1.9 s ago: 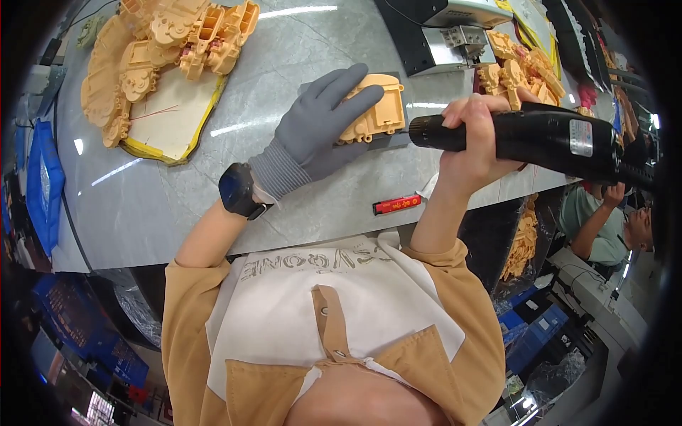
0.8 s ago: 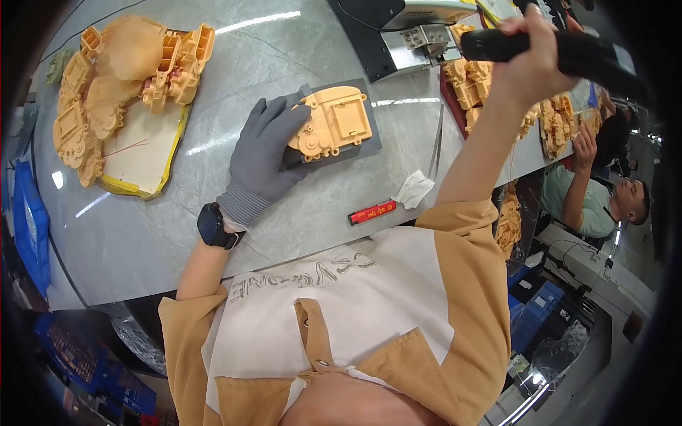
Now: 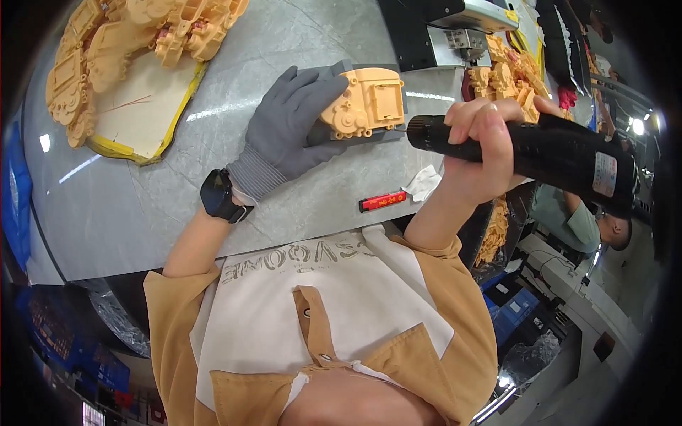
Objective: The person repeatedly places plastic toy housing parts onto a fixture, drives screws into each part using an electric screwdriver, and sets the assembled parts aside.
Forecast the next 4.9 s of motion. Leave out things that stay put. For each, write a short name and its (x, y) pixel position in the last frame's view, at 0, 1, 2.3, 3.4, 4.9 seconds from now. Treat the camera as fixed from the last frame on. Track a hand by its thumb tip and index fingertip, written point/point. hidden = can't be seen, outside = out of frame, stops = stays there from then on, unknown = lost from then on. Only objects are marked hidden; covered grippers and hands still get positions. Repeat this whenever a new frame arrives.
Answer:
black electric screwdriver: (533, 150) (528, 143) (523, 155) (563, 64) (470, 165)
right hand: (492, 115)/(539, 92) (493, 110)/(538, 89) (480, 115)/(536, 96) (534, 31)/(560, 36) (375, 124)/(412, 99)

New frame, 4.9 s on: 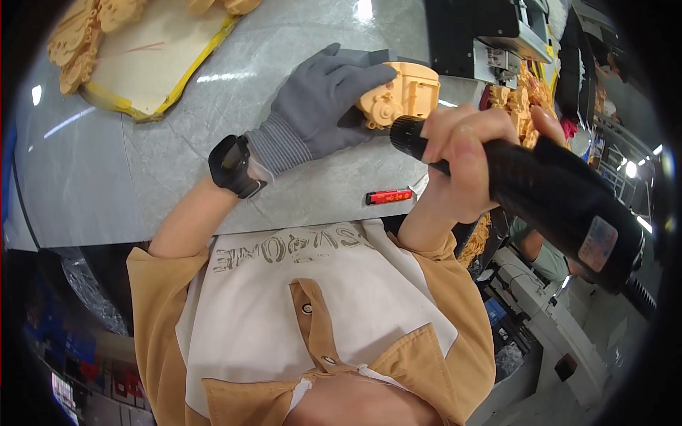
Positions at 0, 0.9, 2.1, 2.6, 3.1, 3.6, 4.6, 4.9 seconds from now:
black electric screwdriver: (527, 190) (515, 186) (611, 256) (548, 185) (518, 193) (610, 147) (562, 105) (549, 84)
left hand: (363, 129)/(389, 70) (381, 143)/(401, 60) (588, 293)/(649, 175) (583, 146)/outside (359, 125)/(394, 75) (381, 132)/(403, 80) (377, 129)/(393, 59) (376, 129)/(393, 57)
right hand: (447, 128)/(487, 115) (465, 149)/(473, 131) (447, 110)/(486, 99) (455, 124)/(512, 109) (435, 130)/(507, 114) (596, 111)/(613, 112) (503, 45)/(553, 39) (484, 37)/(540, 28)

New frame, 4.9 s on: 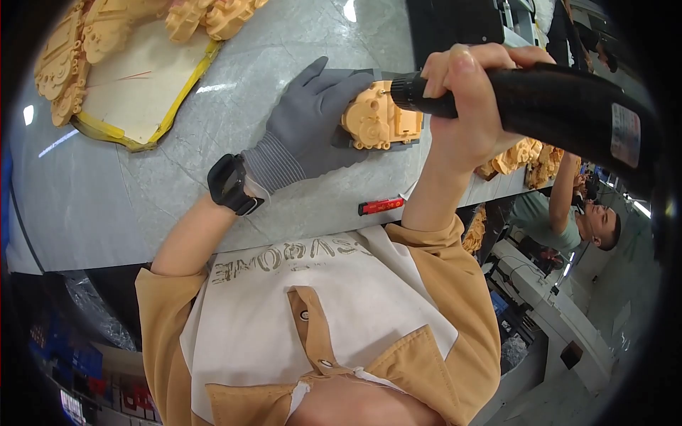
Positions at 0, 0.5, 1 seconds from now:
black electric screwdriver: (531, 102) (550, 223) (522, 202)
orange plastic toy housing: (382, 115) (387, 118) (203, 151)
left hand: (363, 146)/(375, 76) (370, 148)/(379, 77) (152, 193)/(148, 146)
right hand: (463, 59)/(523, 42) (537, 186)/(563, 161) (490, 159)/(531, 148)

